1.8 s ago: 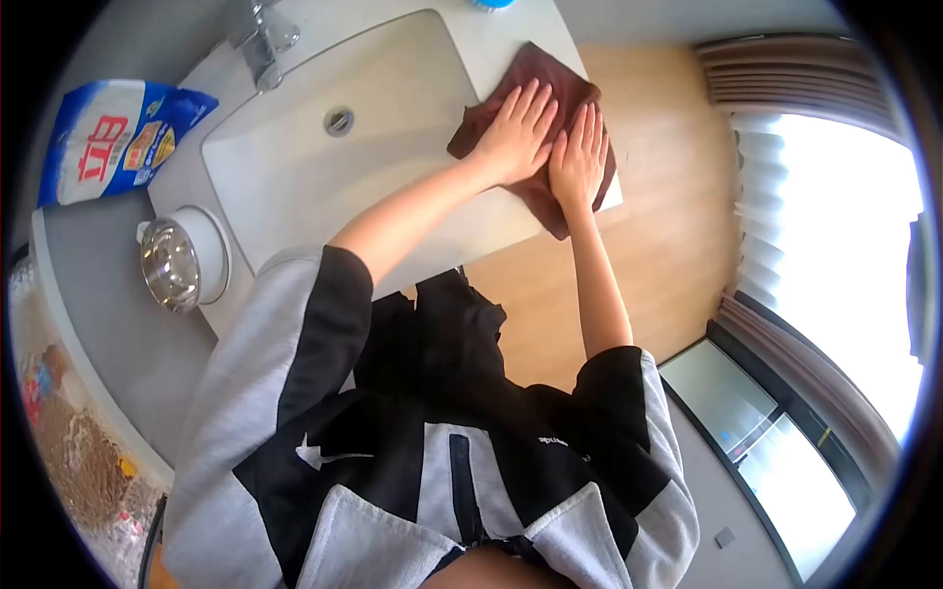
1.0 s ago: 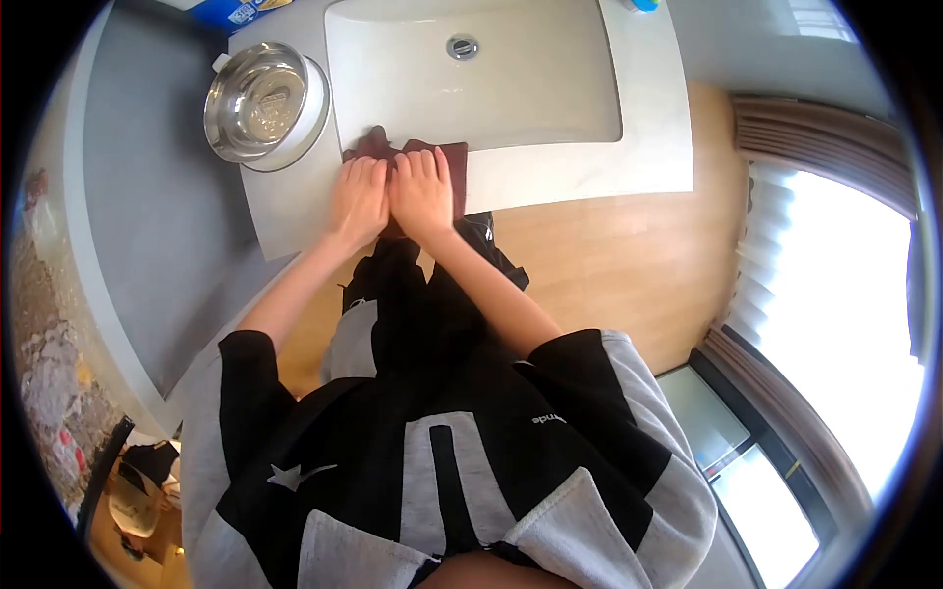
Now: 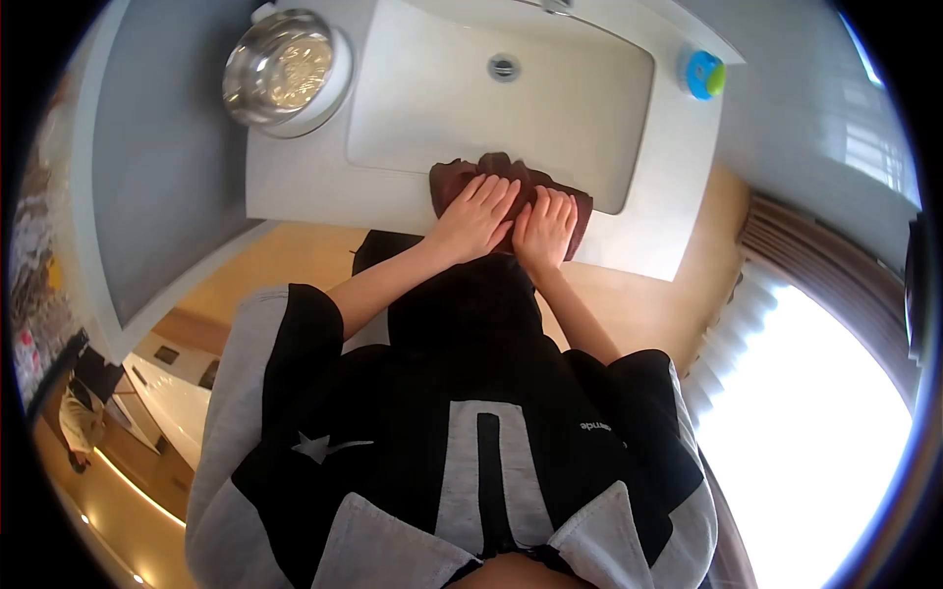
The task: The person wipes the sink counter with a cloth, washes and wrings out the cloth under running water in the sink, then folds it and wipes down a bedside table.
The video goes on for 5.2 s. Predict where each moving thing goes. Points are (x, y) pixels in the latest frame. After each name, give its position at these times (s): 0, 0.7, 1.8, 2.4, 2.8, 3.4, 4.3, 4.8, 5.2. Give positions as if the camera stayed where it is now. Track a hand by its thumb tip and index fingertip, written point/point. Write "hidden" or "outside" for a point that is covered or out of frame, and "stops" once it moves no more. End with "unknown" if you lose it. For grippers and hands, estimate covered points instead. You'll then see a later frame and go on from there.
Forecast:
dark brown cloth: (510, 199) (272, 193) (354, 185) (344, 187) (350, 188) (305, 152) (109, 273) (129, 276) (133, 269)
steel bowl with white plate: (286, 71) (286, 71) (286, 71) (289, 77) (287, 79) (221, 49) (31, 266) (46, 261) (46, 261)
left hand: (508, 224)/(515, 183) (270, 230)/(256, 195) (287, 183)/(265, 161) (264, 125)/(265, 121) (264, 123)/(266, 119) (183, 119)/(195, 107) (58, 314)/(67, 306) (67, 310)/(77, 304) (67, 315)/(80, 311)
right hand: (526, 206)/(541, 186) (270, 214)/(268, 177) (364, 183)/(358, 160) (379, 104)/(371, 93) (349, 78)/(352, 75) (291, 51)/(293, 50) (48, 226)/(70, 231) (65, 231)/(84, 237) (66, 233)/(80, 231)

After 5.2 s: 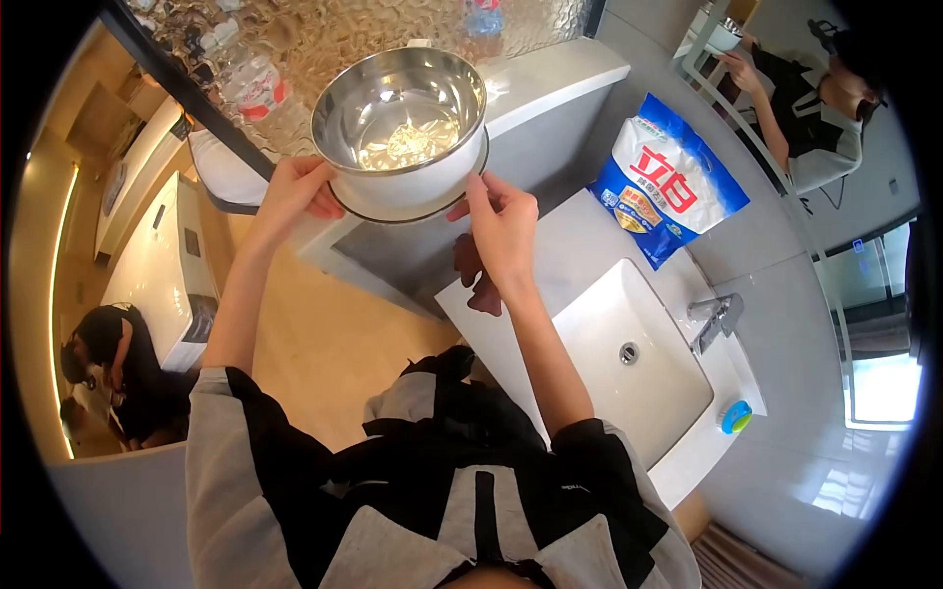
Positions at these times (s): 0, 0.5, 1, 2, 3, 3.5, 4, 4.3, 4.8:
dark brown cloth: (476, 274) (471, 278) (462, 278) (518, 296) (538, 309) (625, 231) (557, 269) (556, 260) (585, 242)
left hand: (332, 165)/(339, 183) (330, 165)/(336, 178) (322, 153)/(326, 170) (505, 311)/(518, 303) (484, 302)/(482, 296) (577, 198)/(585, 189) (498, 269)/(505, 262) (563, 270)/(577, 248) (600, 237)/(610, 219)
right hand: (471, 180)/(460, 186) (469, 182)/(472, 171) (476, 182)/(481, 165) (528, 312)/(519, 254) (582, 337)/(603, 330) (662, 283)/(677, 280) (559, 325)/(574, 311) (573, 274)/(595, 262) (605, 241)/(627, 232)

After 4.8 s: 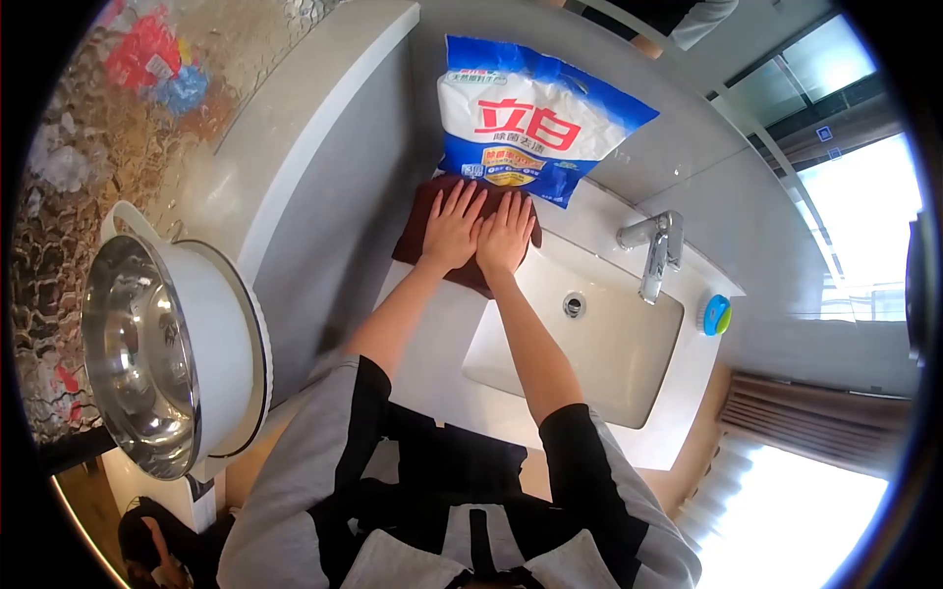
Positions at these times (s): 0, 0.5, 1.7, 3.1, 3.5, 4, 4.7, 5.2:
dark brown cloth: (467, 233) (432, 312) (465, 312) (642, 272) (607, 251) (598, 234) (594, 239) (585, 228)
blue and white detergent bag: (533, 124) (533, 124) (533, 124) (533, 124) (533, 124) (533, 124) (532, 129) (534, 94)
left hand: (481, 220)/(483, 192) (441, 340)/(437, 308) (498, 327)/(492, 296) (464, 345)/(478, 322) (459, 341)/(470, 315) (460, 341)/(471, 316) (463, 107)/(445, 93) (429, 58)/(410, 47)
right hand: (489, 218)/(510, 194) (448, 336)/(467, 306) (505, 326)/(519, 293) (619, 259)/(640, 253) (591, 240)/(603, 232) (580, 234)/(581, 216) (573, 246)/(577, 228) (557, 226)/(567, 209)

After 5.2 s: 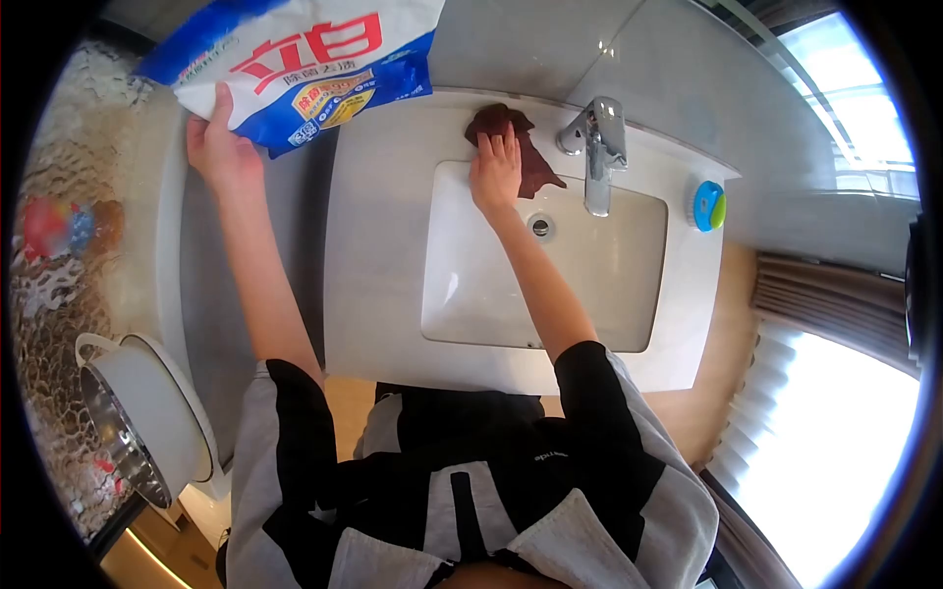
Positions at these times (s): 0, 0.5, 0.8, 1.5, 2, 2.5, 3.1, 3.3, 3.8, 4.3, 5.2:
dark brown cloth: (511, 147) (408, 146) (400, 171) (432, 138) (397, 236) (537, 309) (462, 305) (356, 274) (357, 252) (344, 212) (650, 356)
blue and white detergent bag: (306, 62) (287, 58) (291, 69) (258, 95) (276, 121) (352, 120) (393, 95) stops
left hand: (223, 84)/(213, 80) (201, 90)/(196, 84) (209, 101)/(203, 99) (185, 127)/(181, 121) (197, 150)/(194, 149) (267, 137)/(266, 133) (309, 198)/(301, 181) (317, 274)/(327, 256) (322, 271)/(324, 255) (341, 224)/(329, 199) (511, 319)/(510, 281)
right hand: (478, 155)/(482, 134) (364, 162)/(353, 152) (384, 199)/(369, 192) (402, 142)/(385, 126) (394, 258)/(381, 265) (557, 295)/(536, 295) (489, 280)/(467, 271) (400, 254)/(375, 231) (398, 267)/(383, 252) (335, 234)/(329, 204) (650, 370)/(671, 350)

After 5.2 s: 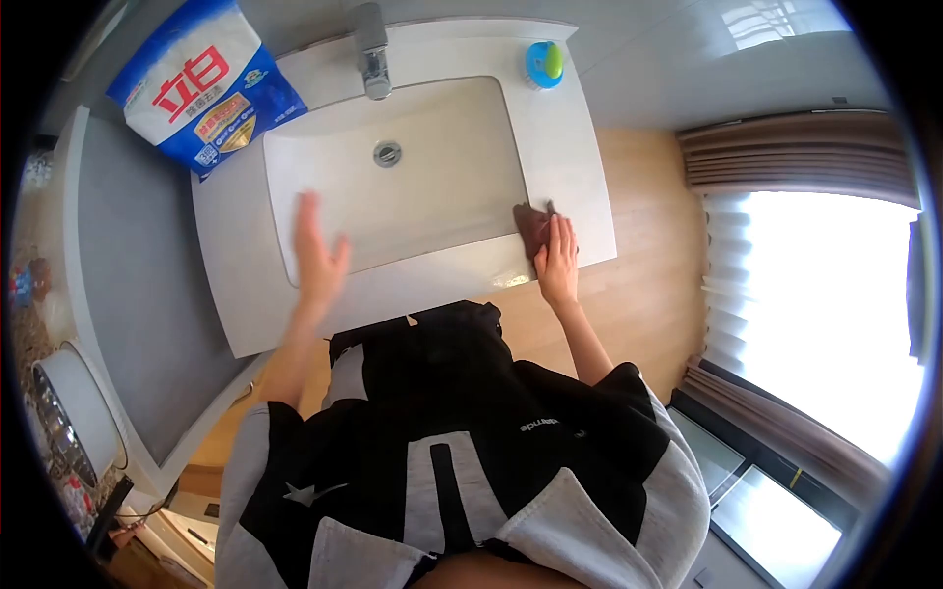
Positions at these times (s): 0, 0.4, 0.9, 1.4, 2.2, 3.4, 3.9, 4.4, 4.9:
dark brown cloth: (536, 233) (577, 134) (567, 62) (547, 53) (487, 117) (342, 92) (338, 110) (340, 149) (367, 155)
blue and white detergent bag: (203, 91) (206, 82) (202, 89) (207, 88) (195, 93) (184, 93) stops
left hand: (341, 234)/(316, 195) (161, 70)/(123, 55) (159, 80)/(135, 63) (142, 70)/(127, 55) (120, 95)/(112, 92) (295, 147)/(290, 115) (318, 115)/(323, 86) (324, 153)/(322, 142) (337, 162)/(331, 147)
right hand: (543, 248)/(557, 218) (573, 148)/(585, 128) (564, 73)/(569, 56) (550, 61)/(541, 42) (501, 122)/(494, 96) (331, 117)/(321, 81) (364, 116)/(379, 93) (361, 136)/(367, 137) (420, 133)/(441, 124)

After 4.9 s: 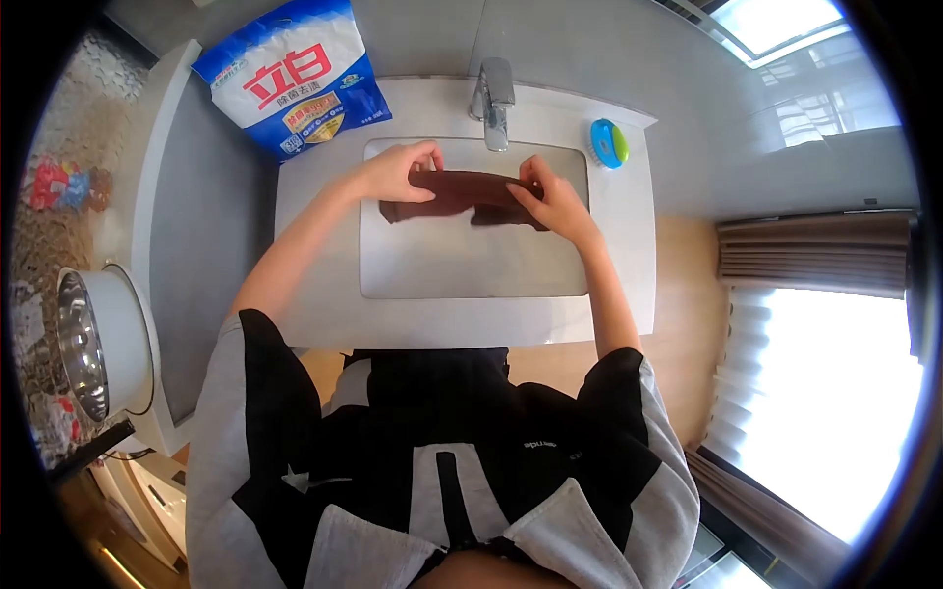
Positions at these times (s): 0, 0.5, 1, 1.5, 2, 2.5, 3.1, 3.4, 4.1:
dark brown cloth: (461, 196) (480, 131) (479, 112) (485, 103) (485, 101) (487, 93) (530, 212) (542, 167) (468, 131)
left hand: (431, 194)/(429, 179) (447, 68)/(436, 70) (457, 120)/(459, 113) (483, 104)/(502, 122) (514, 120)/(489, 112) (496, 98)/(490, 107) (513, 233)/(517, 227) (472, 257)/(481, 255) (433, 278)/(443, 281)
right hand: (513, 190)/(533, 187) (592, 82)/(595, 81) (477, 80)/(506, 58) (478, 75)/(512, 83) (477, 74)/(511, 75) (477, 72)/(511, 77) (556, 182)/(548, 176) (588, 160)/(549, 147) (532, 114)/(482, 112)

